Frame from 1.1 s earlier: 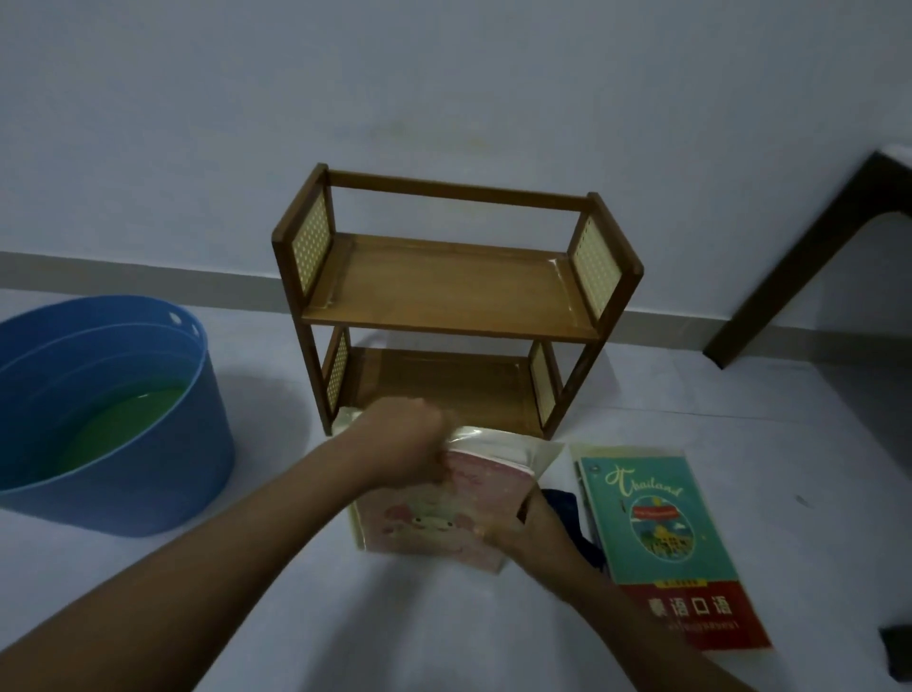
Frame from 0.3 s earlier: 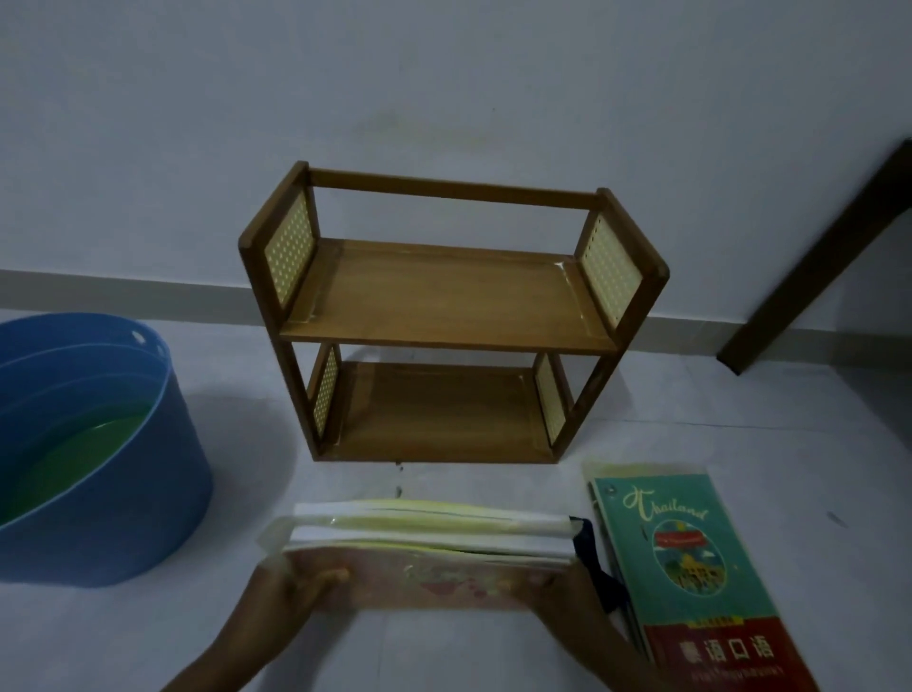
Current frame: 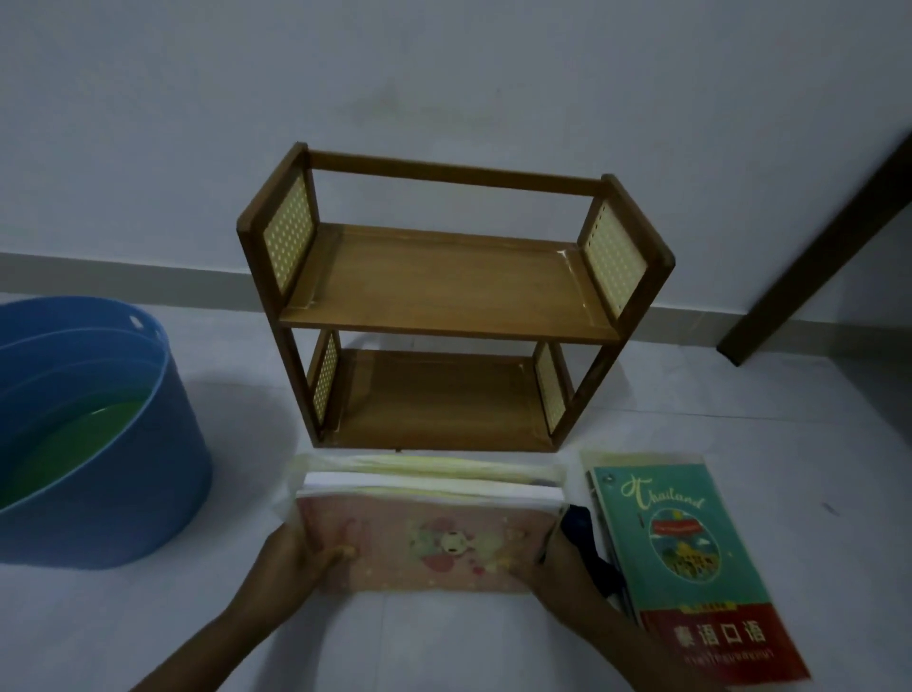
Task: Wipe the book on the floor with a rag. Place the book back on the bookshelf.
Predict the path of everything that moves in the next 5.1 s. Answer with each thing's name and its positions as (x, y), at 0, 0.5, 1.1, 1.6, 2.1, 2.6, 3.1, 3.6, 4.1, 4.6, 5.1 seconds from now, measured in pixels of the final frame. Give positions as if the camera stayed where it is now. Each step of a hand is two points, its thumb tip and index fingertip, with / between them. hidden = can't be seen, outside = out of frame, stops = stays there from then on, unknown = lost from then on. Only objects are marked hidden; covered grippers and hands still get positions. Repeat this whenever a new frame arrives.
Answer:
book stack with pink cartoon cover: (430, 531) (461, 328) (454, 273) (456, 264) stops
book stack with teal and red Thailand cover: (691, 562) (691, 562) (691, 562) (691, 562) (691, 562) (726, 565) (739, 576) (791, 486) (463, 536) (437, 532) (449, 533)
left hand: (360, 551)/(350, 519) (356, 338)/(342, 319) (381, 257)/(364, 250) (361, 307)/(337, 257) (349, 320)/(319, 292) (702, 531)/(675, 528) (670, 536)/(667, 535) (602, 443)/(611, 391) (366, 516)/(383, 466) (366, 520)/(370, 464) (445, 481)/(441, 454)
right hand: (501, 566)/(510, 526) (571, 359)/(591, 318) (552, 281)/(557, 265) (549, 314)/(562, 275) (584, 351)/(601, 303) (709, 542)/(728, 537) (725, 554)/(724, 551) (741, 478)/(754, 436) (506, 538)/(513, 502) (494, 527)/(501, 493) (499, 563)/(522, 510)

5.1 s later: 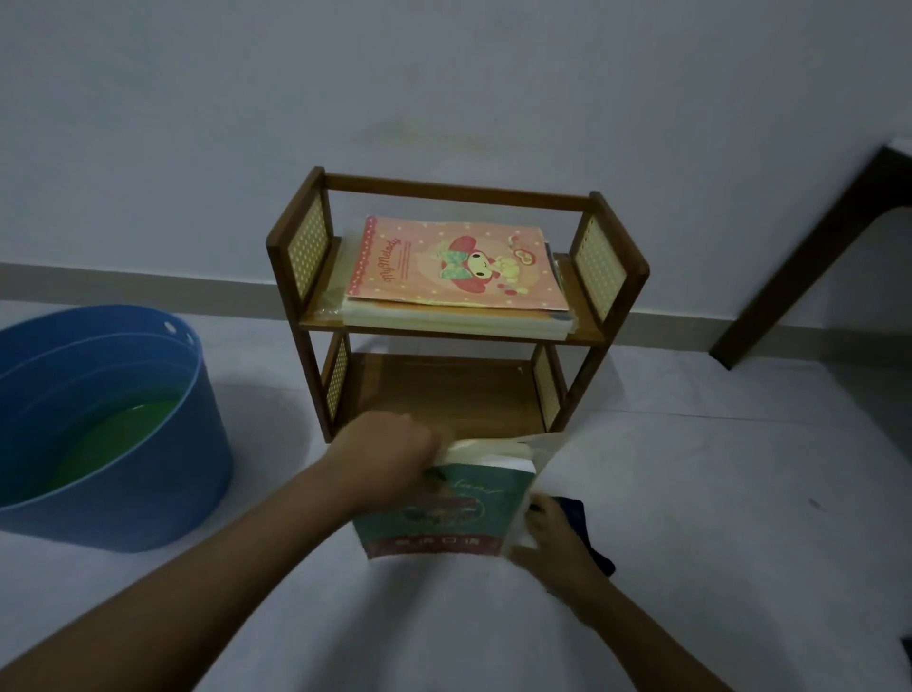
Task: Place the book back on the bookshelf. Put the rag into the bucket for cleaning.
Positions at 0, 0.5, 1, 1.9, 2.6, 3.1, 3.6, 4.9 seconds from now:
book stack with teal and red Thailand cover: (449, 505) (437, 501) (433, 523) (445, 403) (443, 393) stops
dark navy rag: (581, 534) (581, 534) (581, 534) (581, 534) (581, 534) (569, 545) (512, 478) (29, 516)
left hand: (446, 464)/(443, 442) (363, 511)/(365, 475) (373, 533)/(361, 517) (387, 423)/(384, 407) (378, 422)/(376, 417) (388, 472)/(379, 444) (496, 465)/(494, 394) (101, 481)/(100, 468)
right hand: (496, 544)/(518, 498) (521, 514)/(518, 502) (511, 539)/(507, 517) (507, 421)/(508, 402) (501, 437)/(513, 421) (551, 525)/(572, 507) (500, 454)/(501, 445) (132, 495)/(112, 439)

